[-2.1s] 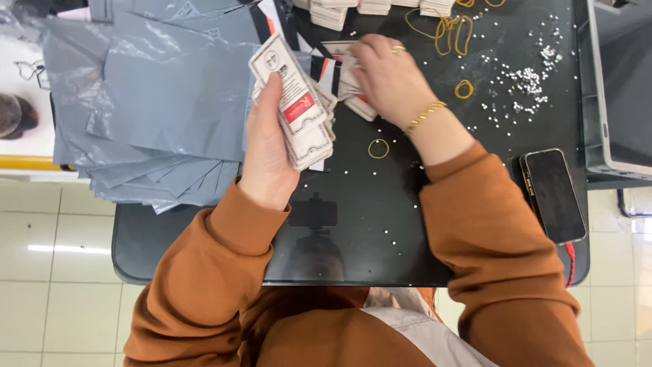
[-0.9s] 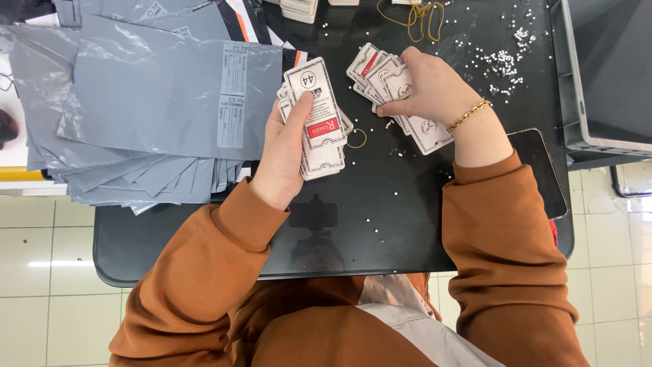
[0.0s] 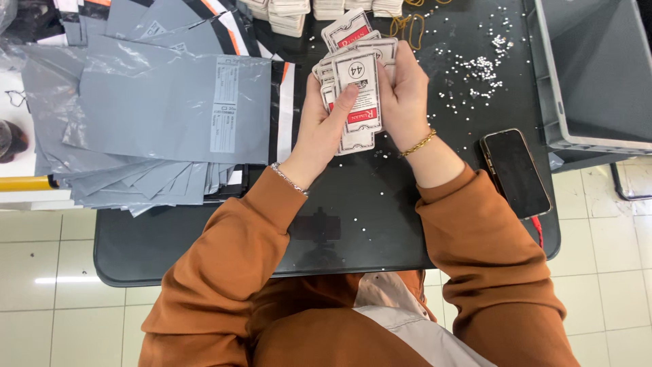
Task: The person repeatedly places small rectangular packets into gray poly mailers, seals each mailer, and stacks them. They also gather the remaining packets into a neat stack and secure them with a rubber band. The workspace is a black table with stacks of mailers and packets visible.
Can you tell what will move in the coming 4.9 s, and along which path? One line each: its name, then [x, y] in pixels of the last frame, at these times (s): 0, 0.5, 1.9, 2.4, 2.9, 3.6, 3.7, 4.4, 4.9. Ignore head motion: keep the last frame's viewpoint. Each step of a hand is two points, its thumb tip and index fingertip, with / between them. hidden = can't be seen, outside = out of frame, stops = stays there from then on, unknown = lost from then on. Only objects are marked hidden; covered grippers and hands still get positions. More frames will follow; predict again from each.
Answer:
stack of white and red printed packets: [356, 94] [364, 69] [355, 88] [349, 91] [350, 91] [358, 84] [355, 83] [337, 106] [346, 117]
yellow rubber band: [346, 144] [346, 144] [346, 144] [346, 144] [346, 144] [345, 145] [343, 146] [375, 110] [409, 106]
left hand: [350, 88]/[340, 65] [372, 88]/[339, 37] [370, 116]/[342, 60] [370, 111]/[343, 68] [371, 112]/[347, 70] [370, 112]/[349, 72] [369, 113]/[351, 75] [359, 138]/[361, 101] [334, 146]/[325, 113]
right hand: [375, 63]/[377, 55] [440, 46]/[377, 32] [380, 61]/[347, 69] [363, 58]/[342, 63] [369, 60]/[350, 45] [353, 156]/[353, 153] [347, 152]/[355, 154] [384, 106]/[385, 111] [395, 133]/[392, 87]

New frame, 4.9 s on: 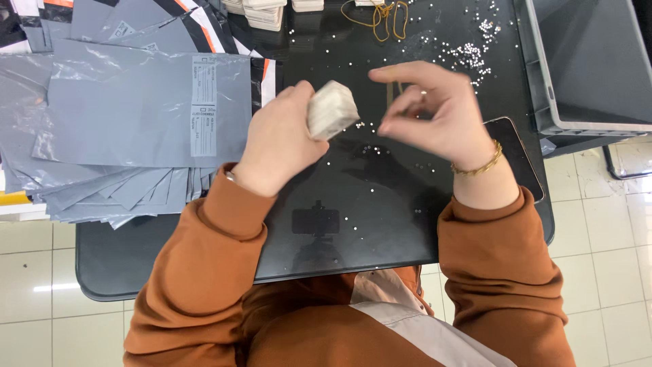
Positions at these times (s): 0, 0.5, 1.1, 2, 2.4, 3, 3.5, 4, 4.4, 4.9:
stack of white and red printed packets: [330, 110] [337, 127] [262, 55] [356, 134] [349, 148] outside hidden hidden hidden hidden
yellow rubber band: [392, 96] [344, 124] [328, 86] [341, 137] [353, 146] hidden hidden hidden hidden hidden
stack of gray poly mailers: [150, 108] [150, 108] [150, 108] [150, 108] [150, 108] [150, 108] [150, 108] [160, 100] [117, 100] [111, 108]
left hand: [319, 141]/[308, 107] [324, 157]/[313, 123] [296, 88]/[269, 54] [350, 165]/[333, 130] [343, 173]/[332, 138] [335, 119]/[315, 85] [139, 91]/[123, 73] [89, 115]/[76, 120] [63, 131]/[51, 142] [88, 142]/outside
right hand: [379, 125]/[373, 77] [341, 153]/[344, 114] [373, 103]/[378, 116] [362, 160]/[354, 107] [360, 164]/[349, 126] outside [352, 14]/[351, 20] [288, 60]/[296, 51] [178, 83]/[154, 3] [210, 48]/[202, 40]

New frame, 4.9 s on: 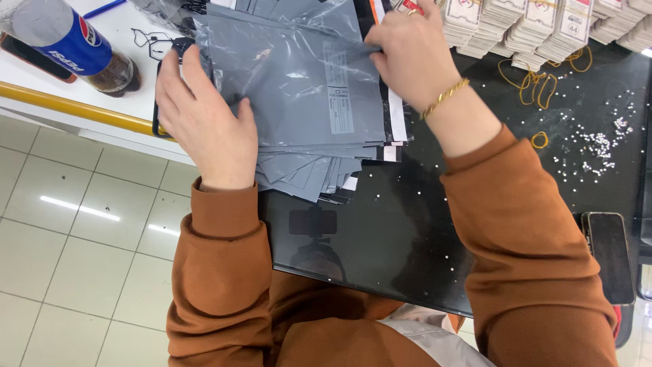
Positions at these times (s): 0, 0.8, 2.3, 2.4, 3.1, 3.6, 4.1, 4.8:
stack of gray poly mailers: [295, 87] [326, 109] [306, 86] [298, 81] [318, 89] [312, 89] [301, 94] [326, 92]
left hand: [245, 104]/[195, 51] [277, 85]/[262, 64] [253, 72]/[259, 44] [248, 83]/[248, 54] [280, 105]/[249, 35] [274, 114]/[228, 45] [317, 159]/[297, 98] [329, 185]/[283, 101]
right hand: [375, 57]/[373, 48] [421, 85]/[418, 62] unknown

